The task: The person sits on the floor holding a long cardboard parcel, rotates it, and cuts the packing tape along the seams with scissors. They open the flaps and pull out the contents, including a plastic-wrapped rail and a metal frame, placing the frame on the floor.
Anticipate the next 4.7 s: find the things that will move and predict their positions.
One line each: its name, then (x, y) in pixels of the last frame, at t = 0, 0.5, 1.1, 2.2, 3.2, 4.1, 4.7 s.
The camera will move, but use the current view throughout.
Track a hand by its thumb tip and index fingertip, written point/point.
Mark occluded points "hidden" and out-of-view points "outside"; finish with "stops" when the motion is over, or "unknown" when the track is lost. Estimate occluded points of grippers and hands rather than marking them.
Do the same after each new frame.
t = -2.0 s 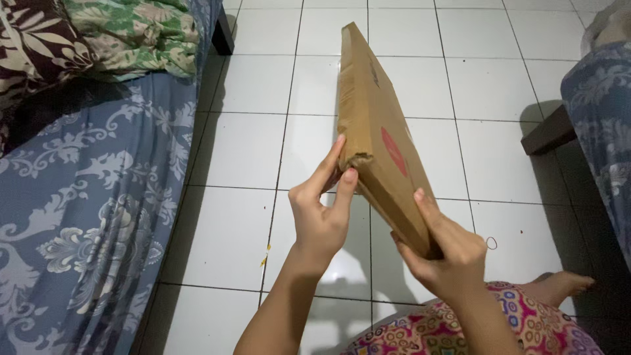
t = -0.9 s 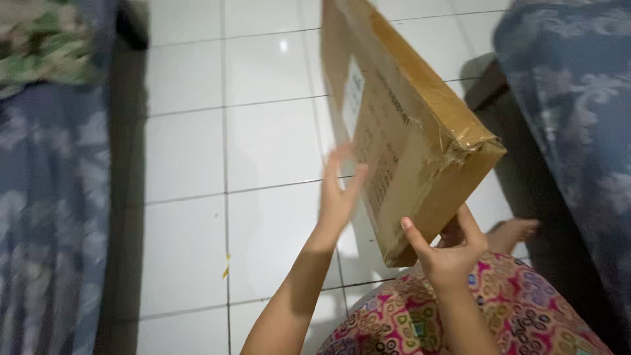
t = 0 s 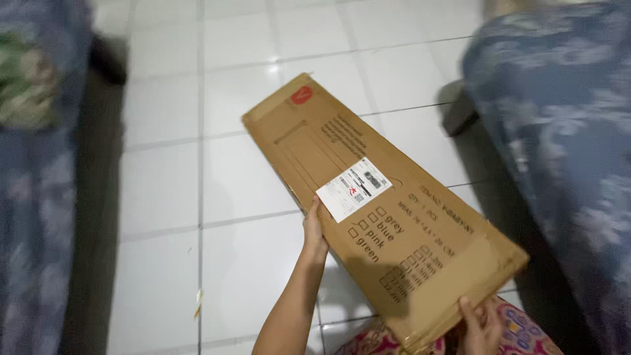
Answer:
long cardboard box with white shipping label: (370, 202) (261, 225) (294, 188) (317, 174) (341, 178) (348, 182) (356, 187)
left hand: (314, 197)/(325, 193) (257, 251)/(278, 246) (328, 195)/(343, 198) (225, 263)/(224, 262) (265, 267)/(246, 254) (263, 266)/(243, 257) (284, 264)/(251, 248)
right hand: (463, 301)/(475, 284) (380, 214)/(389, 205) (379, 243)/(391, 227) (352, 255)/(356, 245) (332, 288)/(332, 291) (333, 286)/(332, 289) (417, 277)/(408, 270)

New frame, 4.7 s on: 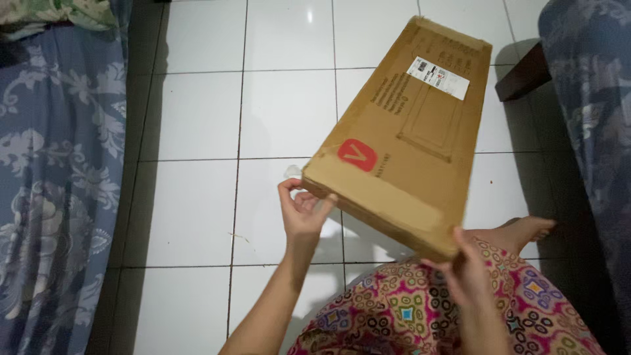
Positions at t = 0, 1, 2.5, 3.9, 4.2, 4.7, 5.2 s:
long cardboard box with white shipping label: (414, 133) (511, 124) (397, 82) (403, 101) (401, 115) (413, 165) (403, 184)
left hand: (334, 197)/(303, 179) (427, 154)/(397, 90) (471, 270)/(416, 141) (442, 309)/(404, 178) (450, 317)/(399, 199) (426, 290)/(426, 271) (415, 289)/(425, 289)
right hand: (459, 230)/(446, 225) outside/(592, 216) (395, 207)/(451, 136) (428, 236)/(461, 196) (443, 251)/(465, 219) (467, 269)/(478, 271) (454, 317)/(453, 314)

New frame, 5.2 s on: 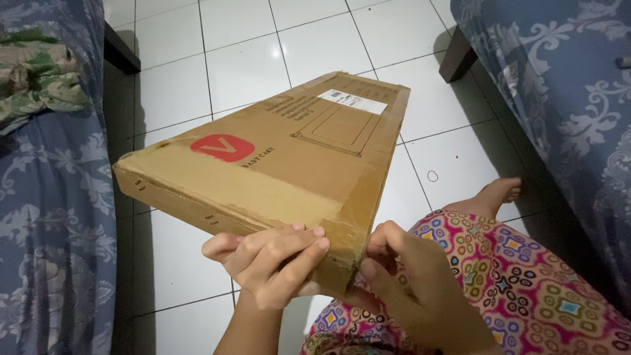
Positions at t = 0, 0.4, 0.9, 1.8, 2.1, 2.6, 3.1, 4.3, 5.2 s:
long cardboard box with white shipping label: (296, 163) (290, 164) (264, 147) (244, 148) (250, 155) (242, 144) (241, 148) (238, 169) (330, 145)
strip of brown packing tape: hidden hidden (333, 245) (313, 245) (293, 259) (335, 169) (357, 146) (422, 168) (387, 148)
left hand: (316, 241)/(325, 240) (320, 250)/(316, 245) (306, 285)/(262, 231) (232, 287)/(204, 240) (197, 276)/(183, 258) (170, 278)/(120, 218) (150, 256)/(98, 226) (103, 255)/(113, 237) (473, 146)/(485, 150)
right hand: (366, 261)/(371, 261) (361, 262)/(358, 264) (327, 232)/(328, 231) (355, 205)/(326, 226) (330, 225)/(320, 251) (383, 129)/(378, 144) (407, 105)/(405, 113) (531, 151)/(498, 148) outside

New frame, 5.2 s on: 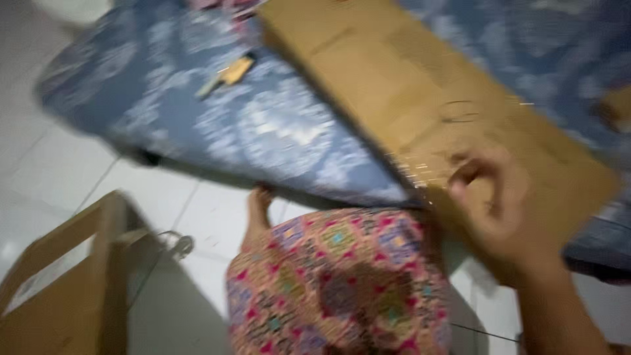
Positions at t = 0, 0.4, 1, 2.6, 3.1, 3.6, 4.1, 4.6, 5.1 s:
long cardboard box with white shipping label: (64, 291) (137, 210) (87, 263) (185, 215) (162, 239) (169, 255) (181, 257) (179, 252) (175, 253)
black-handled scissors: hidden (443, 62) hidden hidden hidden hidden (328, 293) (323, 291) (312, 283)
left hand: (187, 172)/(201, 166) (258, 172)/(271, 169) (261, 165)/(266, 162) (275, 234)/(257, 224) (283, 266)/(269, 260) (292, 294)/(257, 272) (290, 296)/(248, 268) (289, 294)/(246, 267) (290, 291)/(249, 262)
right hand: (460, 189)/(467, 163) (577, 124)/(565, 114) (407, 77)/(394, 63) (418, 58)/(425, 53) unknown

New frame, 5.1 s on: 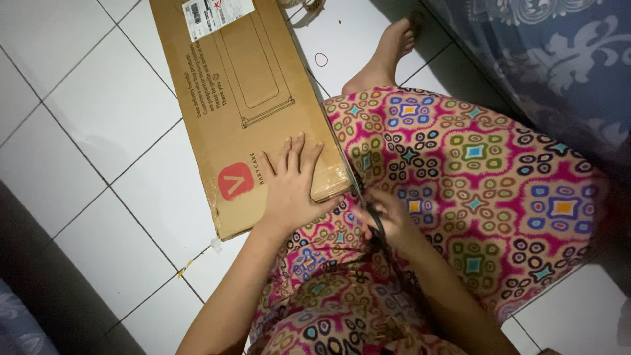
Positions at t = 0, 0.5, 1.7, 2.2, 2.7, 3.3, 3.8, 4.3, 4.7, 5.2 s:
long cardboard box with white shipping label: (246, 79) (246, 78) (249, 71) (251, 69) (252, 73) (249, 70) (250, 69) (250, 70) (247, 68) (241, 56)
black-handled scissors: (367, 205) (362, 184) (312, 57) (310, 46) (311, 56) (304, 53) (305, 55) (298, 41) (304, 43) (342, 96)
left hand: (340, 200)/(317, 142) (343, 204)/(321, 143) (346, 213)/(330, 149) (353, 214)/(335, 157) (353, 219)/(335, 158) (349, 218)/(333, 158) (358, 214)/(331, 159) (350, 212)/(329, 161) (347, 205)/(327, 149) (302, 204)/(275, 168)
right hand: (355, 209)/(361, 210) (346, 185)/(364, 186) (291, 45)/(316, 61) (292, 36)/(316, 52) (297, 51)/(317, 65) (291, 51)/(320, 57) (293, 54)/(325, 56) (280, 36)/(310, 48) (287, 34)/(306, 52) (331, 97)/(342, 117)

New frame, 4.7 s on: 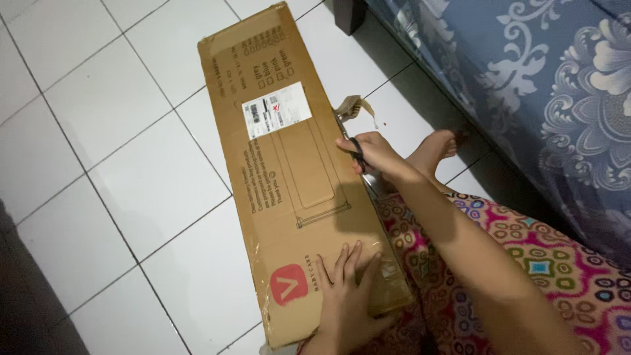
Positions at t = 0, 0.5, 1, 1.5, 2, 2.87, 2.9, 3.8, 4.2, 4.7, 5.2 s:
long cardboard box with white shipping label: (298, 168) (297, 161) (300, 167) (302, 176) (307, 177) (302, 175) (303, 175) (303, 174) (304, 175) (307, 179) (308, 200)
black-handled scissors: (354, 147) (390, 200) (435, 289) (413, 263) (418, 255) (380, 344) (376, 344) (348, 316) (345, 326) (386, 341) outside
left hand: (396, 318)/(375, 255) (350, 317)/(322, 276) (395, 311)/(398, 257) (386, 308)/(394, 260) (386, 295)/(388, 260) (305, 320)/(261, 305) (304, 319)/(265, 301) (290, 314)/(275, 297) (289, 319)/(273, 298) (285, 317)/(272, 301) (341, 345)/(335, 325)
right hand: (339, 139)/(354, 154) (379, 201)/(387, 218) (429, 299)/(437, 307) (399, 276)/(413, 256) (402, 269)/(417, 257) outside/(383, 311) outside/(372, 308) (358, 336)/(355, 304) outside/(366, 321) outside/(393, 333) outside

